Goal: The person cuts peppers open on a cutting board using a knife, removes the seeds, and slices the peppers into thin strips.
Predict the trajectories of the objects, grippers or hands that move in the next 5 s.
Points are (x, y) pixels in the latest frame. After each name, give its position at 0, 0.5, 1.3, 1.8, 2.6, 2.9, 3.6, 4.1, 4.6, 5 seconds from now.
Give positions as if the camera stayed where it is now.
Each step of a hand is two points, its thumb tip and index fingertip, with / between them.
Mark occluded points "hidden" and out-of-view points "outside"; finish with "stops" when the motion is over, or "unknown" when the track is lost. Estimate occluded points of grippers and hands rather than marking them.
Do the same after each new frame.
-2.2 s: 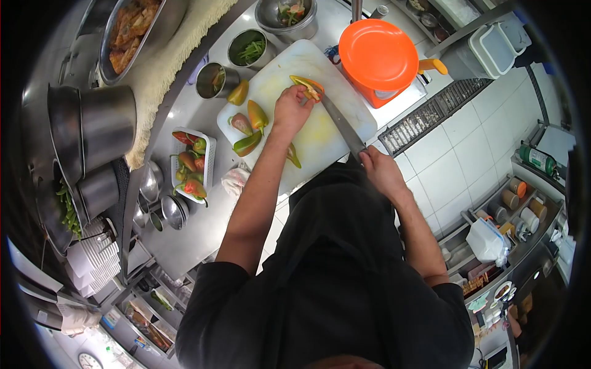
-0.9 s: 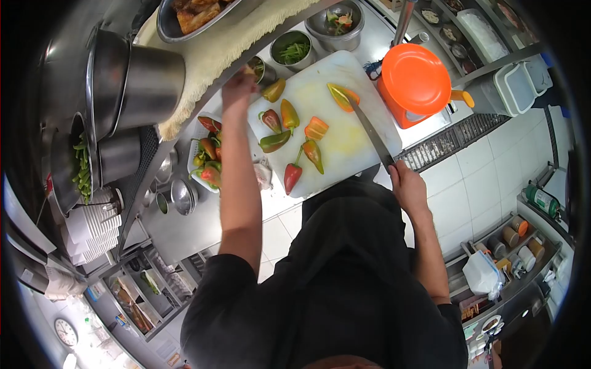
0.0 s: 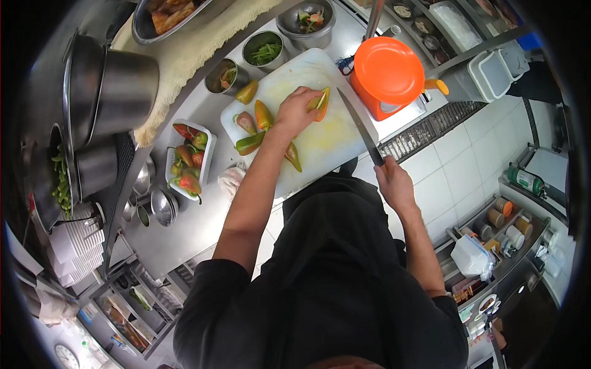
large kitchen knife: (364, 132) (354, 132) (355, 131) (350, 127) (363, 128) (354, 132) (352, 131) (353, 129) (346, 135) (285, 111)
orange-green opened pepper piece: (320, 104) (319, 107) (318, 106) (319, 107) (290, 103) stops
yellow-green pepper tip: hidden hidden hidden (326, 92) (328, 97) (329, 98) (328, 94) (327, 92) (323, 93) (231, 79)
left hand: (316, 111)/(319, 94) (311, 110)/(314, 100) (310, 108)/(314, 100) (310, 111)/(312, 100) (322, 103)/(327, 92) (327, 105)/(323, 95) (325, 105)/(321, 95) (321, 101)/(315, 84) (329, 94)/(322, 86) (242, 73)/(236, 71)
right hand: (377, 168)/(385, 167) (377, 165)/(384, 160) (377, 162)/(383, 156) (369, 155)/(375, 151) (378, 164)/(386, 164) (368, 166)/(377, 165) (363, 160)/(371, 156) (368, 163)/(377, 165) (352, 160)/(360, 166) (306, 139)/(319, 135)

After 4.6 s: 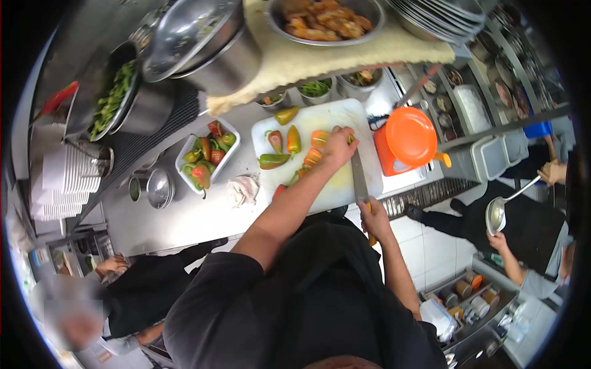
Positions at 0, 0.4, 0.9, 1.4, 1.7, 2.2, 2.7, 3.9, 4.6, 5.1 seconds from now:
large kitchen knife: (359, 180) (324, 142) (321, 132) (343, 165) (348, 164) (354, 165) (353, 169) (354, 175) (357, 182) (364, 178)
yellow-green pepper tip: (351, 139) (286, 97) hidden hidden hidden hidden hidden hidden hidden hidden
left hand: (356, 142)/(351, 133) (299, 97)/(293, 93) (255, 94)/(253, 88) (268, 111)/(267, 105) (270, 116)/(269, 109) (254, 111)/(254, 105) (259, 118)/(259, 111) (268, 88)/(269, 77) (335, 105)/(336, 95) (335, 153)/(333, 142)
right hand: (359, 202)/(363, 209) (334, 171)/(344, 172) (330, 159)/(340, 161) (350, 195)/(359, 201) (354, 195)/(364, 200) (359, 195)/(368, 200) (358, 199)/(367, 203) (358, 203)/(366, 205) (362, 208)/(369, 210) (370, 206)/(377, 208)

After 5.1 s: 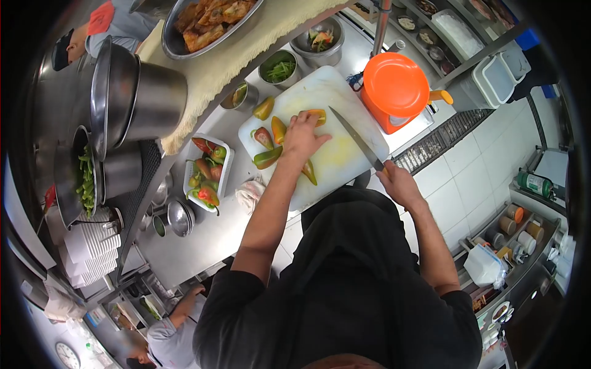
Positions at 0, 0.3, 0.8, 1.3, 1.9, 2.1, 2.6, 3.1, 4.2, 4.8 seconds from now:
large kitchen knife: (362, 145) (362, 152) (366, 130) (376, 142) (377, 146) (374, 147) (373, 158) (365, 146) (364, 147) (363, 150)
orange-green opened pepper piece: (315, 117) (304, 113) (330, 140) (340, 136) stops
left hand: (323, 129)/(317, 119) (304, 122)/(300, 117) (326, 144)/(324, 140) (343, 136)/(335, 125) (345, 146)/(345, 130) (345, 142)/(347, 131) stops
right hand: (378, 173)/(387, 172) (380, 180)/(388, 179) (376, 157)/(386, 158) (388, 174)/(397, 175) (392, 175)/(399, 174) (390, 176)/(398, 175) (388, 190)/(396, 188) (381, 175)/(388, 173) (380, 178)/(389, 175) (380, 183)/(389, 179)

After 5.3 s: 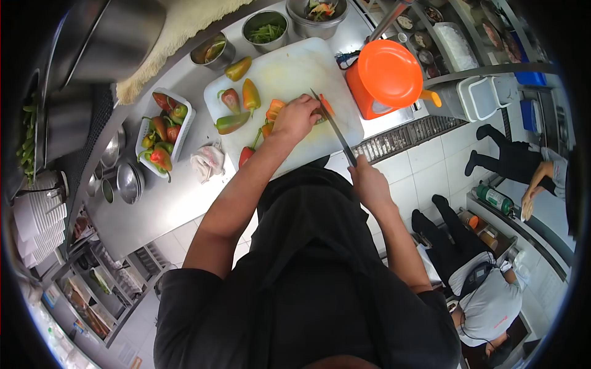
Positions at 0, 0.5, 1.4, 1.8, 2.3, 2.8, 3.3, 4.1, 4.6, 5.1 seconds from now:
large kitchen knife: (338, 133) (334, 128) (329, 127) (334, 137) (334, 136) (330, 135) (330, 136) (325, 130) (330, 139) (323, 126)
left hand: (318, 116)/(318, 106) (316, 117)/(316, 107) (316, 117)/(315, 107) (314, 118)/(314, 108) (313, 118)/(310, 110) (309, 117)/(310, 110) (309, 116)/(308, 111) stops
right hand: (351, 169)/(360, 167) (345, 163)/(355, 161) (337, 160)/(347, 158) (345, 172)/(354, 171) (346, 172)/(355, 171) (342, 172)/(352, 170) (339, 172)/(349, 170) (338, 167)/(348, 164) (341, 177)/(352, 175) (335, 162)/(345, 160)

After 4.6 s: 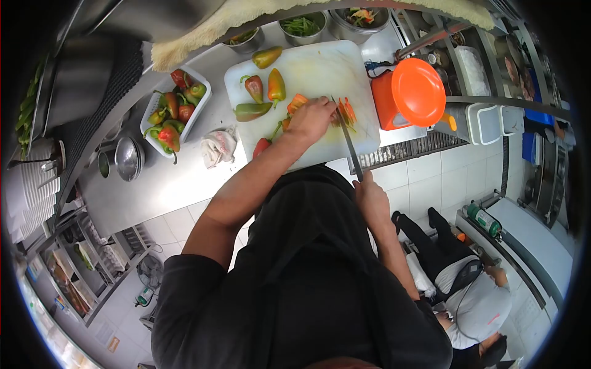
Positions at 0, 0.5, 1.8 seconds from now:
large kitchen knife: (349, 144) (344, 129) (340, 130)
right hand: (354, 182)/(365, 182) (351, 166)/(360, 166) (346, 167)/(355, 166)

